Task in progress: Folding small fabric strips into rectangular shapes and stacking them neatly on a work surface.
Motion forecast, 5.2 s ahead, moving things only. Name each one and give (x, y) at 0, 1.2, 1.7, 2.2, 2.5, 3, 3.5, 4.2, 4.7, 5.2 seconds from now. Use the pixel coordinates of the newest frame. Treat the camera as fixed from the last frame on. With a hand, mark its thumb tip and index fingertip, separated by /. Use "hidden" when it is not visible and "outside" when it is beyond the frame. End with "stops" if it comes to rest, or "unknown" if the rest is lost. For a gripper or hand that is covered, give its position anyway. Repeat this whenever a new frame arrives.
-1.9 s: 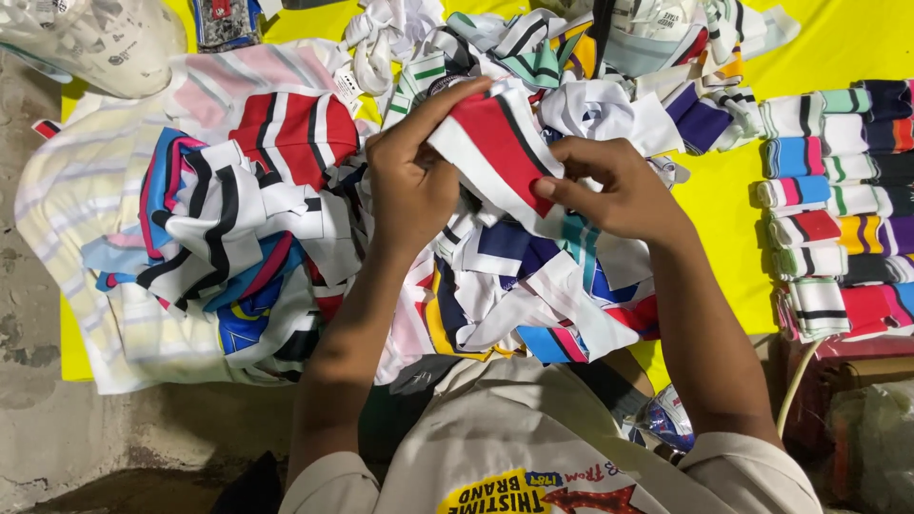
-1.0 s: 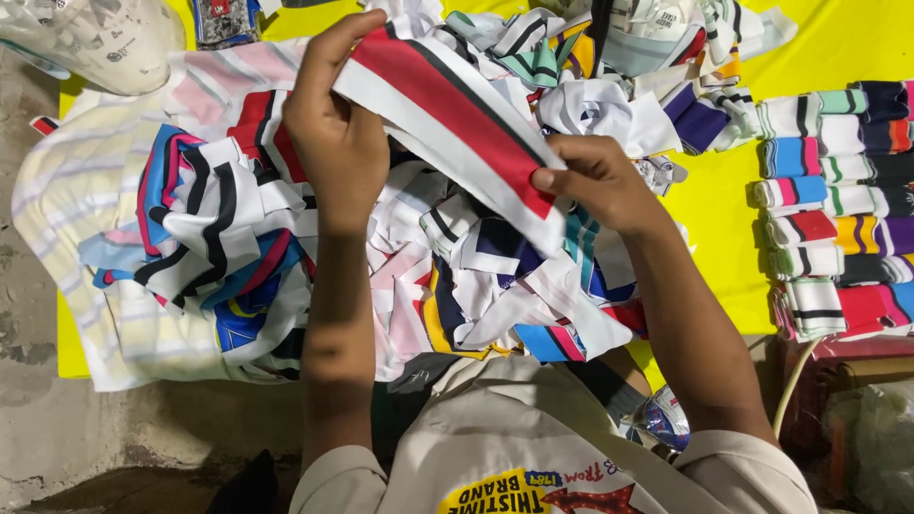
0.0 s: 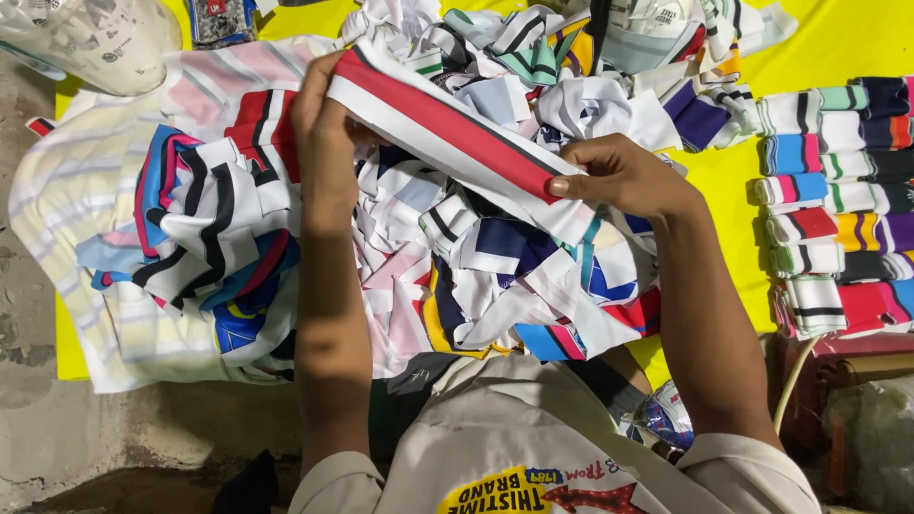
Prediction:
white fabric strip with red and black stripes: (457, 137) (478, 119) (498, 133) (508, 137) (506, 146) (509, 133) (504, 132) (494, 136) (482, 142) (472, 142)
left hand: (348, 76)/(350, 54) (358, 90)/(373, 74) (394, 127)/(386, 98) (412, 115)/(424, 98) (511, 169)/(504, 125) (498, 157)/(513, 140) (496, 149)/(503, 131) (499, 154)/(494, 121) (463, 130)/(476, 121) (482, 159)/(479, 137)
right hand: (552, 185)/(586, 195) (586, 124)/(591, 113) (616, 129)/(608, 107) (622, 142)/(583, 129) (566, 156)/(519, 121) (557, 167)/(505, 112) (555, 159)/(503, 113) (531, 145)/(510, 108) (494, 136)/(496, 136) (479, 150)/(486, 132)

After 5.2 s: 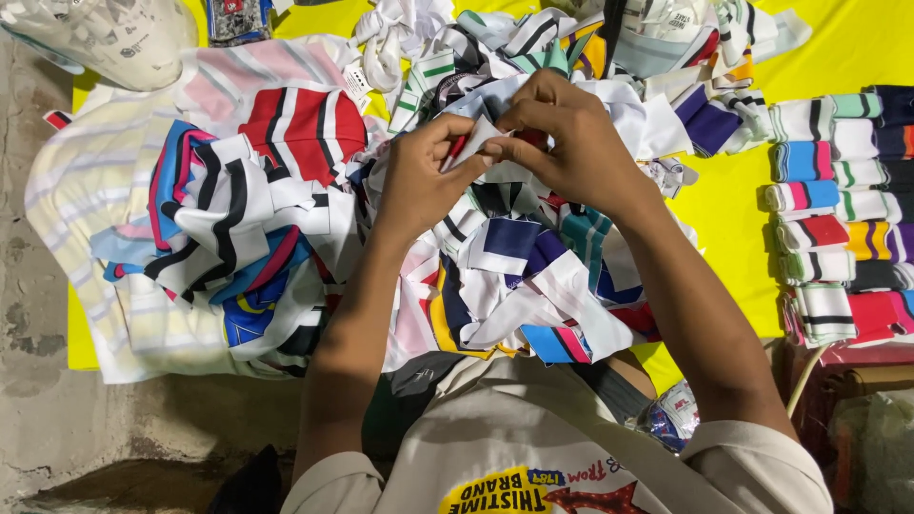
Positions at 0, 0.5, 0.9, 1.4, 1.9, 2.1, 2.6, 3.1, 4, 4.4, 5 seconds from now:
white fabric strip with red and black stripes: (483, 143) (490, 144) (507, 145) (518, 150) (526, 148) (530, 165) (520, 173) (519, 165) (524, 151) (525, 188) (503, 149)
left hand: (492, 160)/(490, 138) (472, 148)/(459, 136) (462, 137)/(453, 116) (474, 128)/(469, 122) (471, 127)/(460, 116) (489, 133)/(485, 123) (512, 151)/(522, 149) (519, 163)/(522, 146) (498, 157)/(486, 103) (524, 190)/(527, 178) (497, 146)/(504, 136)
right hand: (489, 151)/(497, 134) (509, 175)/(511, 154) (562, 149)/(575, 146) (562, 148)/(581, 133) (584, 135)/(578, 125) (592, 157)/(572, 139) (536, 169)/(534, 154) (528, 151)/(529, 141) (551, 140)/(553, 120) (523, 164)/(513, 148) (529, 149)/(504, 120)

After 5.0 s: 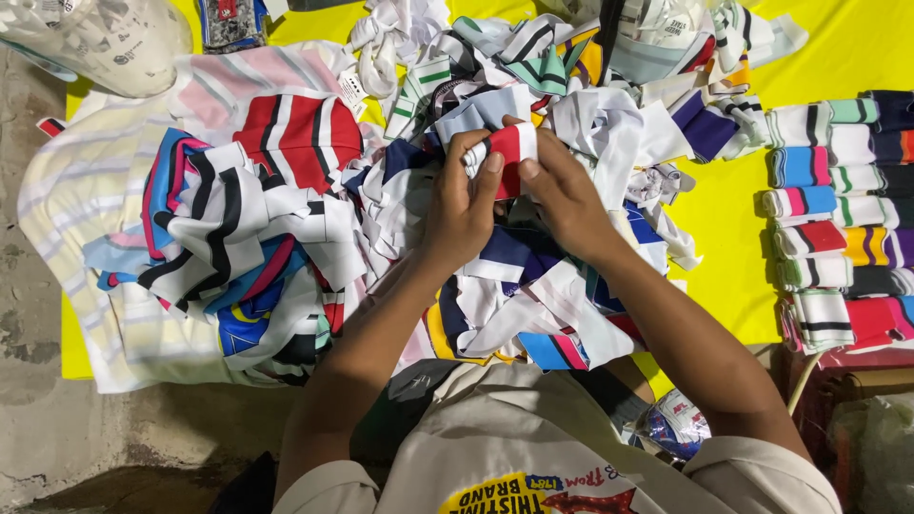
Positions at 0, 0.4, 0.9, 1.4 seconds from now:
white fabric strip with red and black stripes: (501, 157) (503, 155) (514, 133) (517, 141)
right hand: (527, 158)/(502, 128) (526, 161)/(516, 124) (532, 148)/(533, 118) (531, 154)/(534, 134)

